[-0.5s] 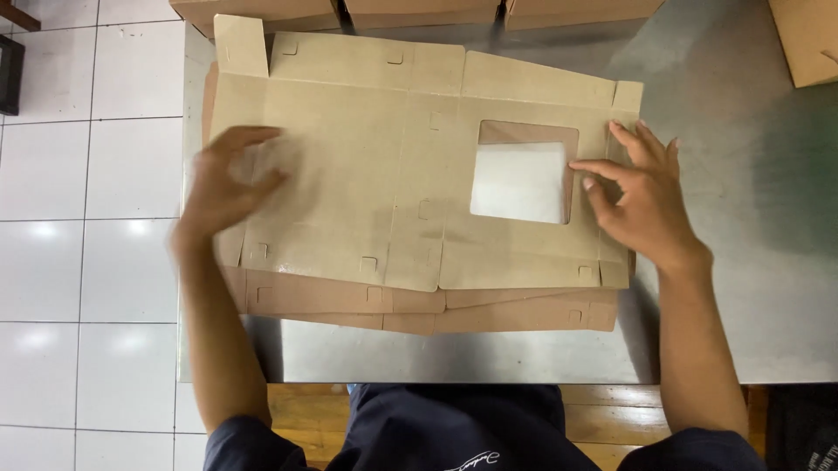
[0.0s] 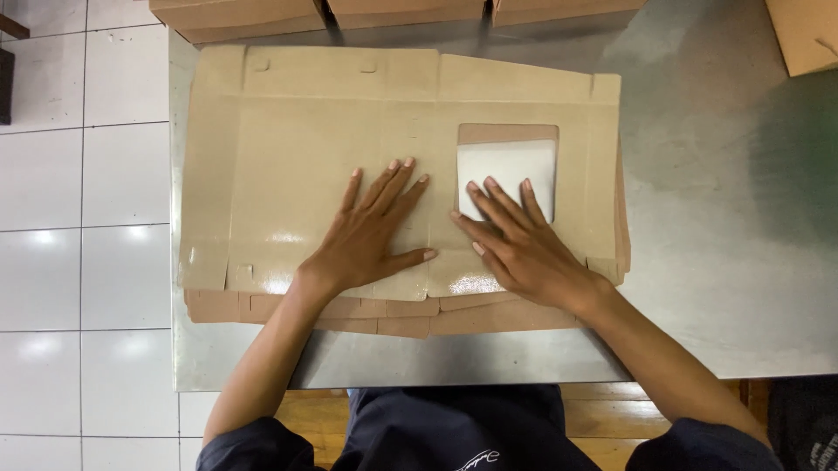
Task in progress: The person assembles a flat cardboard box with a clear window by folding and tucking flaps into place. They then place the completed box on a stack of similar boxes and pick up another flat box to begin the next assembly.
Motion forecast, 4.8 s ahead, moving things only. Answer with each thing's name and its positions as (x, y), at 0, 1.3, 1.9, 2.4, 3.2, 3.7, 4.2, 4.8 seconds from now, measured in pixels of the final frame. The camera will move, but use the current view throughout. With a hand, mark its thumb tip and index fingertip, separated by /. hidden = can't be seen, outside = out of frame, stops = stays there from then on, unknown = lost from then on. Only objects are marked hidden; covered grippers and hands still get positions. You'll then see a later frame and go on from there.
flat cardboard box with clear window: (403, 174) (376, 181) (376, 185) (348, 192) (349, 205) (344, 206) stops
left hand: (433, 258)/(426, 181) (471, 284)/(487, 235) (471, 288)/(486, 240) (479, 274)/(481, 232) (512, 252)/(513, 173) (511, 253)/(514, 169) (505, 251)/(513, 168) (516, 256)/(508, 164)
right hand: (481, 247)/(450, 217) (561, 223)/(626, 120) (534, 230)/(594, 126) (537, 218)/(557, 169) (544, 174)/(551, 155) (519, 190)/(515, 175) (512, 207)/(509, 182) (523, 255)/(536, 155)

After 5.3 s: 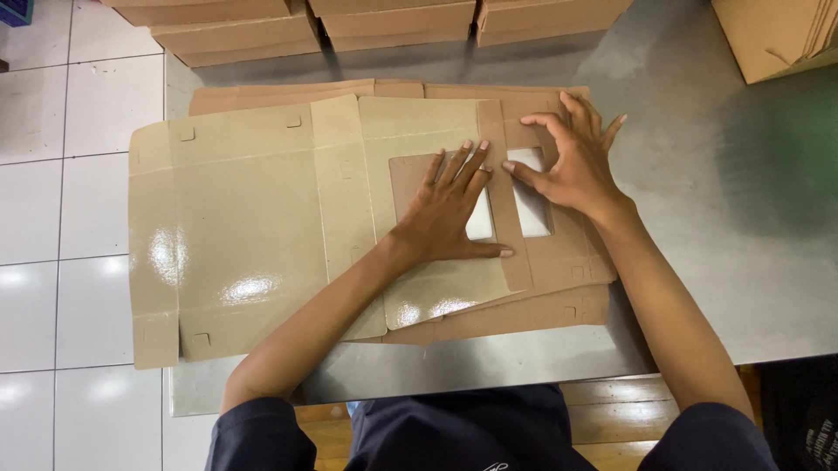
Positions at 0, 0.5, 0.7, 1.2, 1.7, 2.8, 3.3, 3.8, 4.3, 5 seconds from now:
flat cardboard box with clear window: (343, 222) (342, 223) (341, 222) (342, 222) (346, 223) (347, 227) (351, 228) (356, 228) (302, 236) (352, 209)
left hand: (511, 260)/(490, 174) (509, 260)/(489, 175) (509, 259)/(488, 175) (507, 258)/(488, 175) (510, 267)/(492, 176) (506, 268)/(490, 160) (506, 279)/(490, 156) (399, 319)/(436, 263) (311, 256)/(369, 260) (424, 141)/(430, 59)
right hand: (506, 168)/(524, 123) (500, 130)/(520, 94) (500, 153)/(527, 101) (511, 249)/(536, 174) (508, 230)/(529, 160) (513, 246)/(491, 188) (547, 227)/(542, 207) (545, 193)/(549, 193) (545, 230)/(521, 229) (522, 194)/(535, 212)

